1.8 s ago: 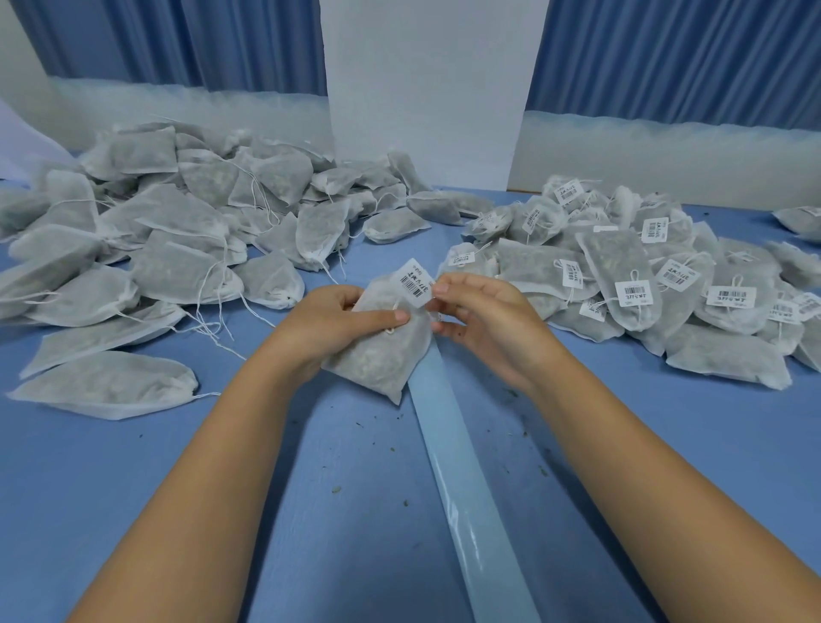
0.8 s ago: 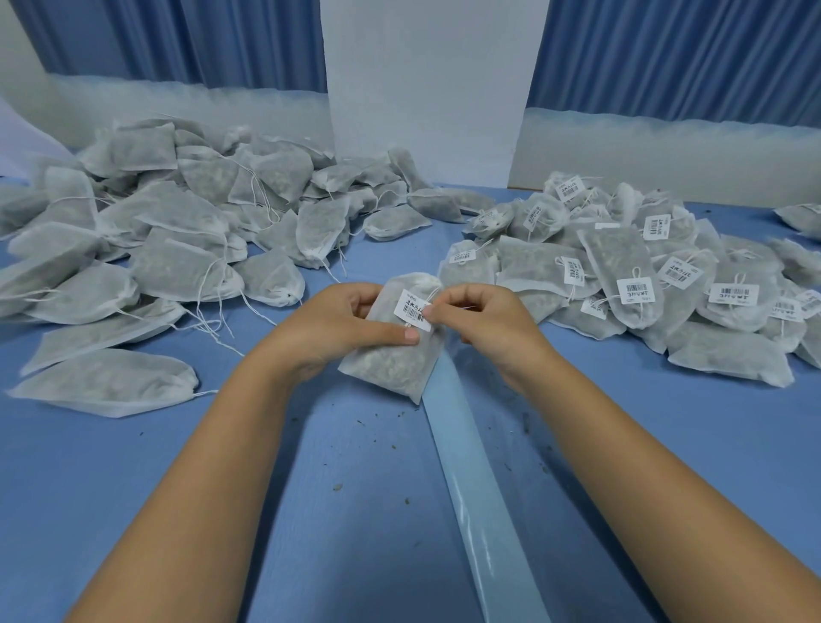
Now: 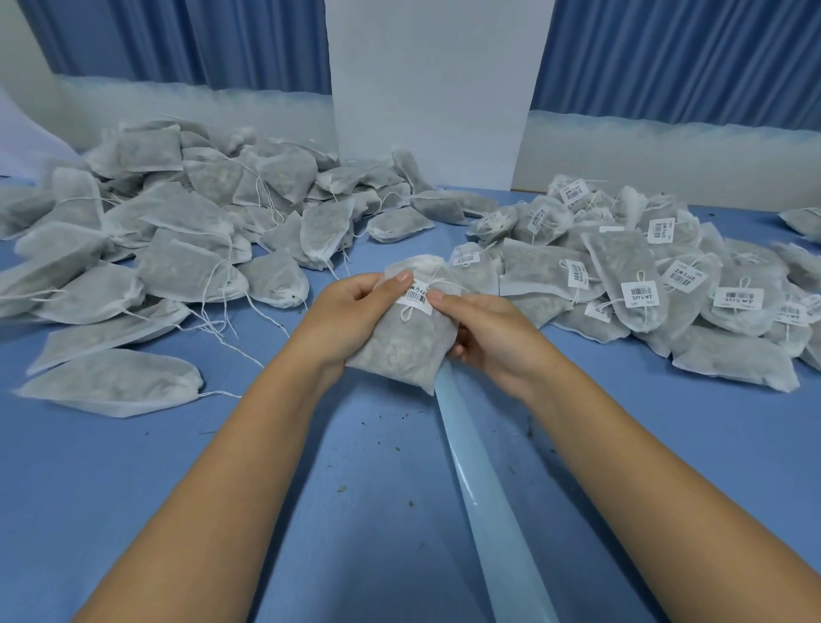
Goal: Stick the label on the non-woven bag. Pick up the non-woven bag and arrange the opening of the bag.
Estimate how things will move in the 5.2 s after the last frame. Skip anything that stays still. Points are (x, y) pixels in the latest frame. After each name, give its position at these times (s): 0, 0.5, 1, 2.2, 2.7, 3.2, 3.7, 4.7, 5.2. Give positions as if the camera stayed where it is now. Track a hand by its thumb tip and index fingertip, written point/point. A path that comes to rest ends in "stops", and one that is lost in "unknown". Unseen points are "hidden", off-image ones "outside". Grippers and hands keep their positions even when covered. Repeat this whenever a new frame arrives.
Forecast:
white non-woven drawstring bag: (405, 329) (400, 303) (519, 181) (560, 192) stops
white non-woven drawstring bag: (276, 280) (276, 280) (276, 280) (279, 301) (322, 321) (369, 342) (364, 361) stops
white barcode label: (418, 297) (395, 274) (535, 163) (577, 186) stops
left hand: (413, 275)/(418, 298) (376, 258)/(394, 284) (336, 266)/(367, 286) (381, 285)/(387, 287) (408, 296)/(406, 299) (410, 296)/(418, 306) (404, 284)/(416, 282) (414, 298)/(419, 304) (412, 307)/(411, 319)
right hand: (424, 294)/(422, 313) (413, 309)/(432, 279) (471, 260)/(494, 215) (414, 309)/(409, 270) (419, 290)/(411, 301) (477, 254)/(464, 254) (430, 296)/(423, 296) (415, 309)/(412, 317) (414, 318)/(418, 297)

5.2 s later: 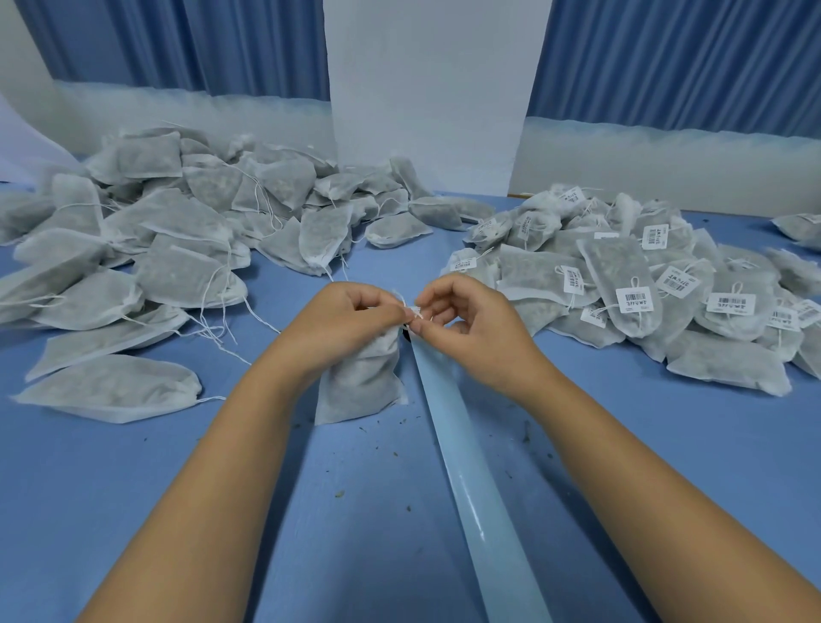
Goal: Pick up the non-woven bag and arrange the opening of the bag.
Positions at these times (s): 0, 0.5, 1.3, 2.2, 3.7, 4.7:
white non-woven drawstring bag: (362, 372) (359, 376) (360, 374) (357, 378) (371, 384) (387, 325)
left hand: (411, 313)/(410, 325) (403, 322)/(400, 332) (399, 310)/(412, 324) (423, 330)/(418, 338) (440, 323)/(427, 343) (382, 265)/(362, 290)
right hand: (412, 324)/(417, 303) (411, 329)/(410, 338) (423, 318)/(419, 313) (428, 297)/(427, 296) (466, 273)/(465, 273) (397, 319)/(393, 315)

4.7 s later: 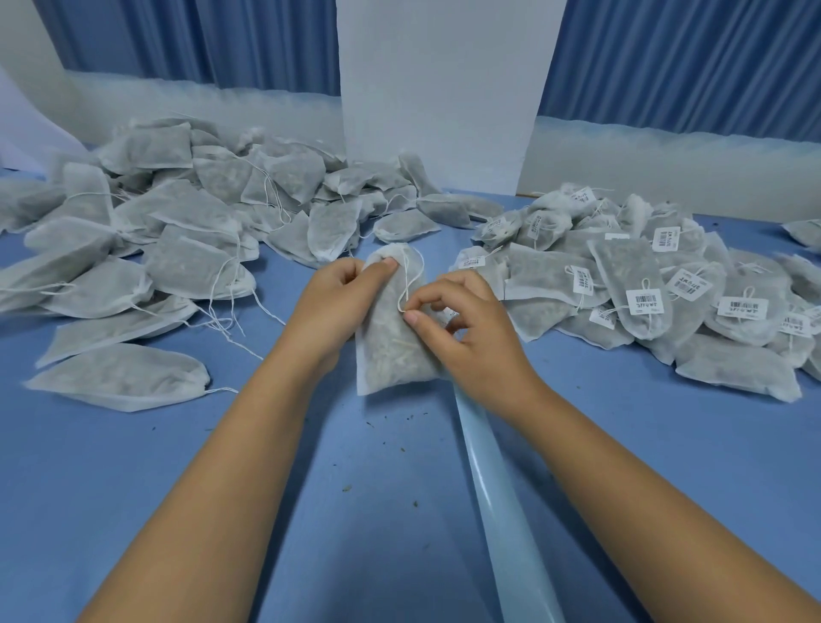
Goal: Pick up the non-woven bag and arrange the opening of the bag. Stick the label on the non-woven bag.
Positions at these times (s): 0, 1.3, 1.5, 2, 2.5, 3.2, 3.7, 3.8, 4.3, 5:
white non-woven drawstring bag: (396, 321) (370, 333) (369, 335) (368, 334) (368, 333) (370, 335) (398, 371) (405, 370) (404, 352) (409, 345)
white barcode label: hidden (434, 337) (433, 341) (428, 339) (423, 336) (448, 302) (447, 242) (451, 240) (464, 259) (435, 303)
left hand: (393, 260)/(373, 285) (386, 308)/(399, 311) (391, 310)/(408, 316) (399, 310)/(418, 313) (398, 307)/(412, 309) (396, 311)/(408, 312) (433, 338)/(436, 334) (441, 339)/(439, 336) (428, 333)/(417, 340) (432, 327)/(431, 320)
right hand: (407, 315)/(403, 311) (439, 331)/(453, 320) (439, 333)/(438, 323) (432, 335)/(427, 323) (435, 330)/(429, 326) (460, 308)/(460, 311) (424, 309)/(438, 247) (429, 303)/(445, 245) (447, 286)/(459, 249) (440, 288)/(435, 293)

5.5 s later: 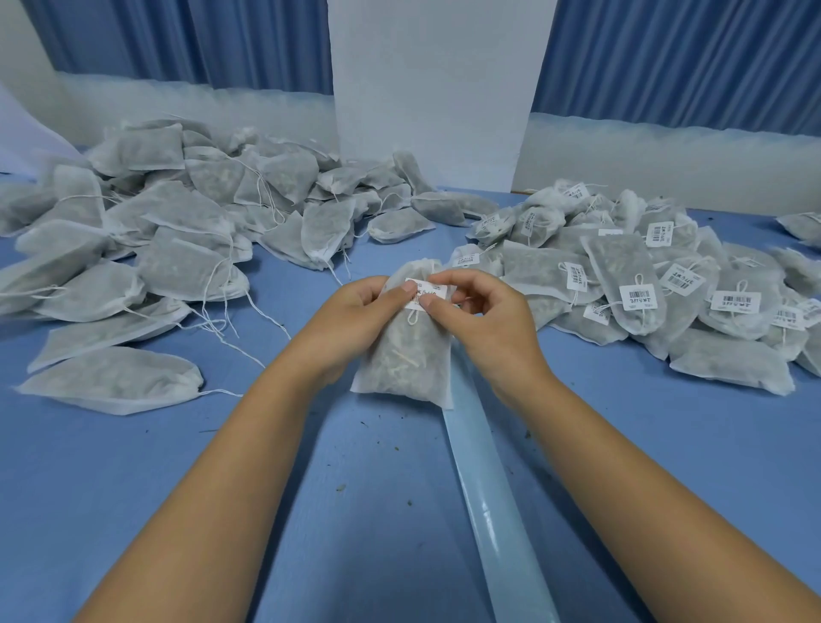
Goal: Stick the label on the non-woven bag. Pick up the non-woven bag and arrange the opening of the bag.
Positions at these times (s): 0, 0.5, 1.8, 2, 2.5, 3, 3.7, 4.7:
white non-woven drawstring bag: (408, 339) (408, 337) (579, 201) stops
white non-woven drawstring bag: (191, 270) (191, 270) (191, 270) (191, 270) (315, 314) (364, 330) (366, 326) (348, 351)
left hand: (415, 284)/(416, 308) (418, 284)/(436, 292) (310, 323)/(298, 304) (305, 334)/(290, 338) (377, 284)/(386, 291) (374, 295)/(392, 283) (406, 321)/(408, 323) (393, 280)/(405, 272)
right hand: (421, 296)/(432, 271) (434, 281)/(421, 289) (453, 281)/(445, 255) (448, 291)/(432, 280) (437, 299)/(419, 291) (418, 311)/(422, 300) (413, 326)/(401, 299) (420, 315)/(410, 312)

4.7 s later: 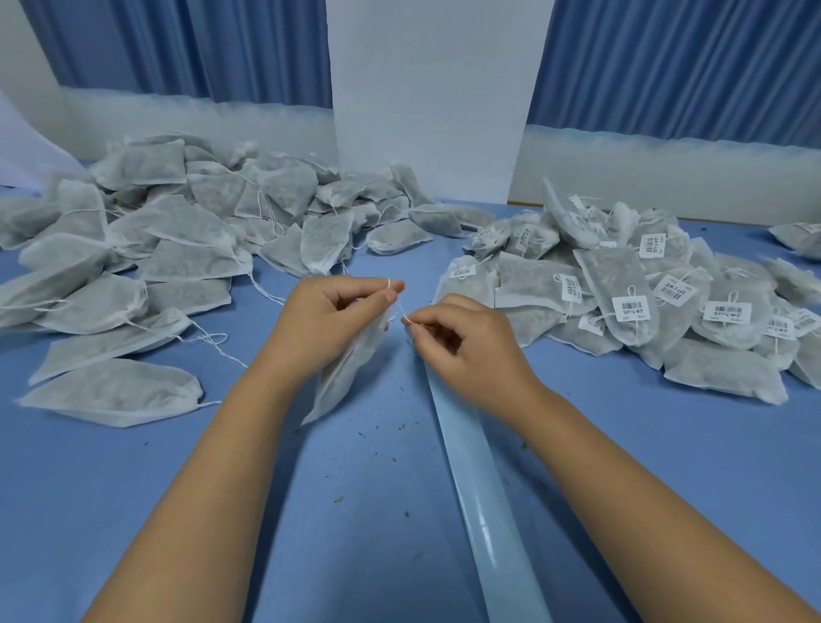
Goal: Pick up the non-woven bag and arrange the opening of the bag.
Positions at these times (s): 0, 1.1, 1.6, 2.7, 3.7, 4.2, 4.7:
white non-woven drawstring bag: (346, 364) (356, 373) (354, 372) (349, 371) (346, 374) (359, 378) (383, 391)
left hand: (391, 293)/(403, 285) (411, 318)/(417, 332) (408, 317)/(410, 330) (411, 323)/(413, 334) (423, 331)/(413, 330) (423, 334)/(420, 353) (427, 339)/(408, 358)
right hand: (417, 327)/(407, 324) (416, 327)/(410, 332) (410, 329)/(421, 315) (421, 330)/(419, 318) (414, 322)/(409, 325) (437, 297)/(434, 305) (451, 292)/(451, 300)

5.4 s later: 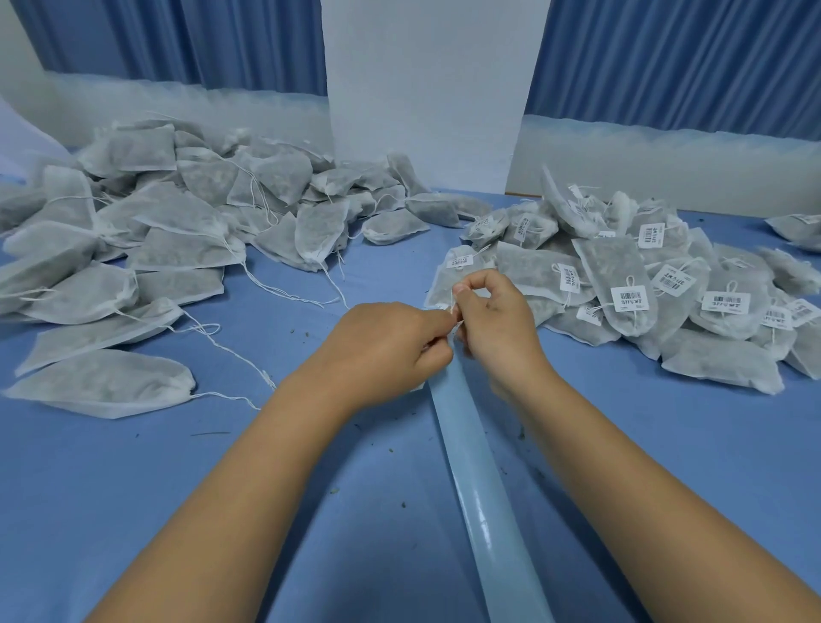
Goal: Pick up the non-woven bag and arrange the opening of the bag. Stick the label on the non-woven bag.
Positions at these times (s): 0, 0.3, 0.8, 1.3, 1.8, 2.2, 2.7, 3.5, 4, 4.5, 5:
white non-woven drawstring bag: (391, 385) (359, 396) (363, 321) (381, 322) (389, 314) (399, 293) (367, 314) (374, 323) stops
left hand: (438, 330)/(419, 346) (445, 338)/(419, 324) (366, 260)/(366, 275) (361, 255)/(375, 276) (399, 270)/(396, 269) (423, 269)/(409, 281) (379, 282)/(377, 297) (397, 293)/(415, 315) (396, 292)/(415, 313) (399, 292)/(416, 311) (396, 291)/(412, 305)
right hand: (457, 286)/(457, 294) (474, 265)/(471, 270) (439, 270)/(438, 275) (409, 304)/(404, 304) (398, 297)/(416, 285) (413, 282)/(417, 292) (451, 318)/(482, 327) (439, 335)/(426, 312) (429, 331)/(425, 314) (427, 328)/(430, 320) (432, 338)/(434, 332)

